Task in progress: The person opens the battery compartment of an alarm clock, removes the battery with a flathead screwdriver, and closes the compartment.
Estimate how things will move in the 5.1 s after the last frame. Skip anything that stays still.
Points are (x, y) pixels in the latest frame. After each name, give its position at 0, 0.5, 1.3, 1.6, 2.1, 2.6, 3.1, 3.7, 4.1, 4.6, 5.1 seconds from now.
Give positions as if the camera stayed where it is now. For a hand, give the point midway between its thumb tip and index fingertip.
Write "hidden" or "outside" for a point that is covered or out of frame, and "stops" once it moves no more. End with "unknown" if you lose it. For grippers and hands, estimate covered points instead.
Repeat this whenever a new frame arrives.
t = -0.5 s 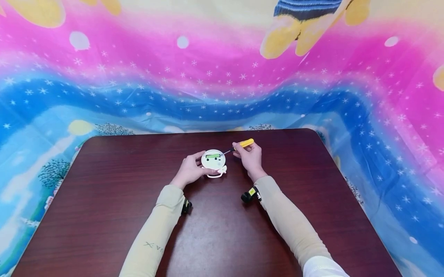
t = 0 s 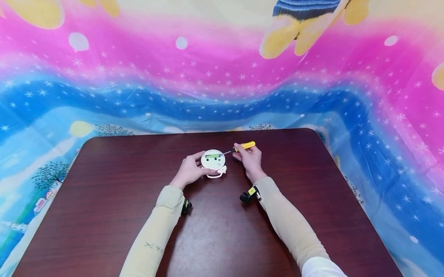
yellow-handled screwdriver: (239, 148) (240, 150) (240, 144) (244, 142) (250, 138) (256, 137) (264, 139) (267, 147) (268, 151) (269, 155) (267, 157)
right hand: (239, 144) (240, 145) (243, 139) (246, 137) (252, 132) (258, 131) (264, 133) (269, 142) (268, 148) (271, 151) (268, 153)

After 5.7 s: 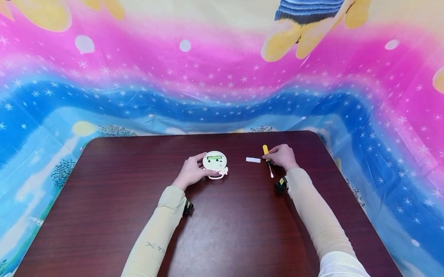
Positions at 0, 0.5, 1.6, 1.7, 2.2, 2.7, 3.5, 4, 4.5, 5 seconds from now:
right hand: (269, 156) (269, 155) (268, 147) (268, 145) (262, 142) (253, 143) (238, 150) (230, 154) (223, 159) (221, 162)

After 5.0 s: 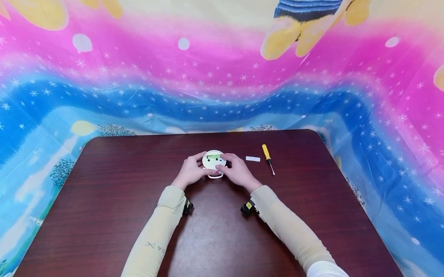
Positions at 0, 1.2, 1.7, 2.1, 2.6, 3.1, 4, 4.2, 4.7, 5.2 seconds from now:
green battery: (214, 156) (213, 155) (213, 155) (212, 155) (212, 154) (214, 154) (221, 149) (224, 149) (233, 148) (242, 148)
right hand: (221, 161) (220, 159) (217, 156) (217, 153) (217, 152) (220, 150) (225, 145) (228, 144) (237, 143) (245, 142)

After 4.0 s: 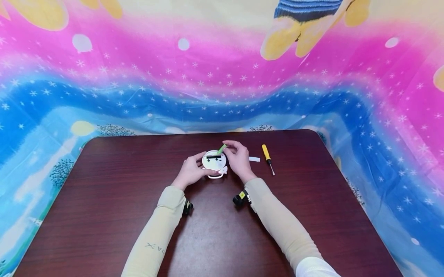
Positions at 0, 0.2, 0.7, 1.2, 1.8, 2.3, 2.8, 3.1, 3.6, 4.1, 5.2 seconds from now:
green battery: (221, 149) (224, 149) (233, 148) (241, 148) (250, 147) (256, 146) (263, 146) (268, 146) (272, 148) (274, 152) (278, 157)
right hand: (225, 145) (228, 144) (237, 143) (245, 143) (254, 142) (260, 140) (266, 139) (270, 140) (275, 142) (277, 145) (280, 151)

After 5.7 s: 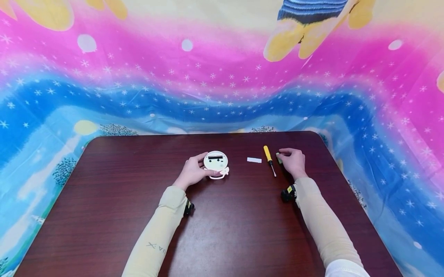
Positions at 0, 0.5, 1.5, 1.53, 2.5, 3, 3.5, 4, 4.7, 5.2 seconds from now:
right hand: (281, 152) (280, 153) (281, 154) (281, 154) (277, 147) (268, 146) (263, 147) (260, 149) (257, 153) (257, 155)

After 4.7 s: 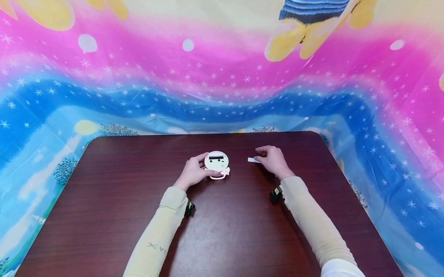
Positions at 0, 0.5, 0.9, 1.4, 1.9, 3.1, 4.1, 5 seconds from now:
white battery cover: (254, 160) (254, 160) (254, 160) (253, 160) (251, 157) (241, 150) (225, 150) (217, 154)
right hand: (258, 153) (257, 155) (257, 157) (257, 159) (256, 156) (244, 149) (228, 149) (220, 153)

